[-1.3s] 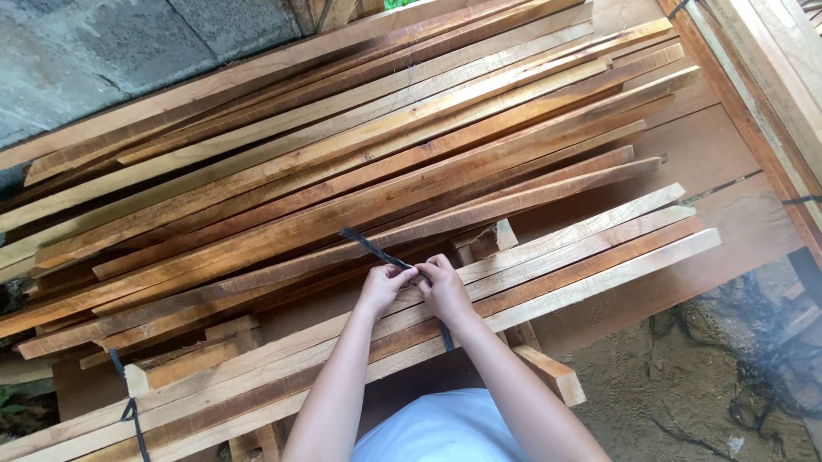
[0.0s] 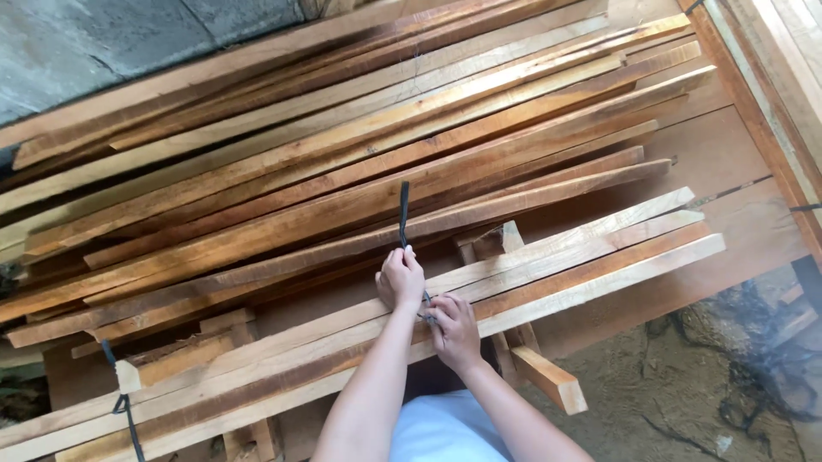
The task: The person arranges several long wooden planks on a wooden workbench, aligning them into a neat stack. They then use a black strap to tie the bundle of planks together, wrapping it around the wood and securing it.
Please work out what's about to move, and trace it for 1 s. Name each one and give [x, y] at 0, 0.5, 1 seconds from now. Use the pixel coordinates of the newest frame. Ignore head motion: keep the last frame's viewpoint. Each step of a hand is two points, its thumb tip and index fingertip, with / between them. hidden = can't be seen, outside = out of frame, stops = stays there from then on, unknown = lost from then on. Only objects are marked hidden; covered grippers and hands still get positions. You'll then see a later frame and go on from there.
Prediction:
left hand: [409, 249]/[412, 261] [420, 250]/[425, 256] [423, 259]/[430, 276]

